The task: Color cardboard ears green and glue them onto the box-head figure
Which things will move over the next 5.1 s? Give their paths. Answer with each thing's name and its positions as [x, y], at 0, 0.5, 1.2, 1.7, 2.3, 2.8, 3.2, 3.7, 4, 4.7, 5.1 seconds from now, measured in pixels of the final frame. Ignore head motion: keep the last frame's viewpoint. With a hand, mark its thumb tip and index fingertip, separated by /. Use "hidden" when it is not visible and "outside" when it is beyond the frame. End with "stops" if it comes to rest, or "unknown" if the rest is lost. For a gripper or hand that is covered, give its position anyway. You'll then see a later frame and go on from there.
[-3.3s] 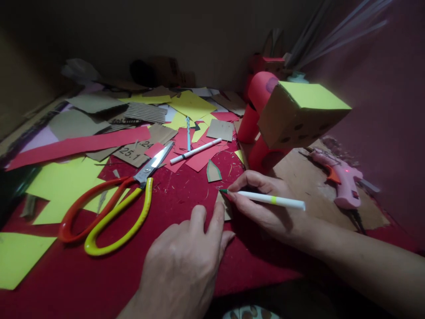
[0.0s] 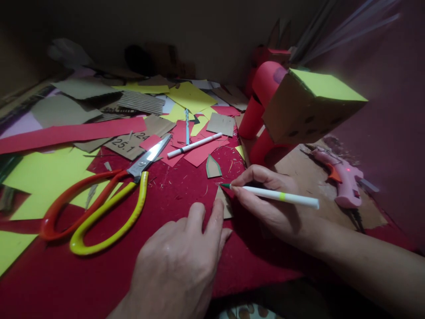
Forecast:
right hand: [235, 189]/[237, 193] [236, 192]/[237, 195] [237, 191]/[240, 198] [236, 195]/[237, 198] [240, 196]/[240, 199] [239, 194]/[240, 199] [238, 195]/[239, 199] [238, 193]/[238, 197] [235, 194]/[235, 197] [243, 196]/[243, 200] [240, 195]/[242, 200]

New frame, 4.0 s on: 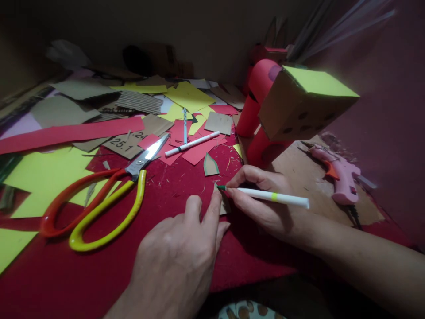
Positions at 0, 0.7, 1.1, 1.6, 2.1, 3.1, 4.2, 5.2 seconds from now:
white marker with green tip: [264, 195] [273, 194] [270, 196] [270, 196] [267, 193] [272, 196] stops
right hand: [231, 191]/[231, 194] [239, 193]/[239, 197] [237, 193]/[238, 197] [236, 193]/[238, 198] [232, 189]/[234, 194] [238, 193]/[238, 198] stops

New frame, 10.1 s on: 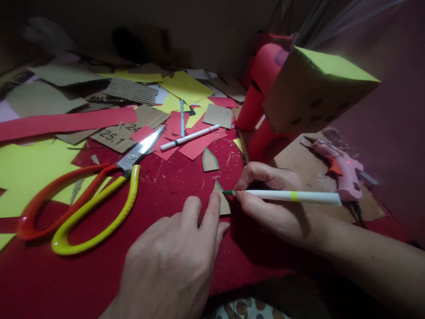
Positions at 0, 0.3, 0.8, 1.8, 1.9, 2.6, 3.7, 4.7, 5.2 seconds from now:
white marker with green tip: [282, 195] [288, 191] [290, 188] [283, 193] [281, 192] [284, 189] stops

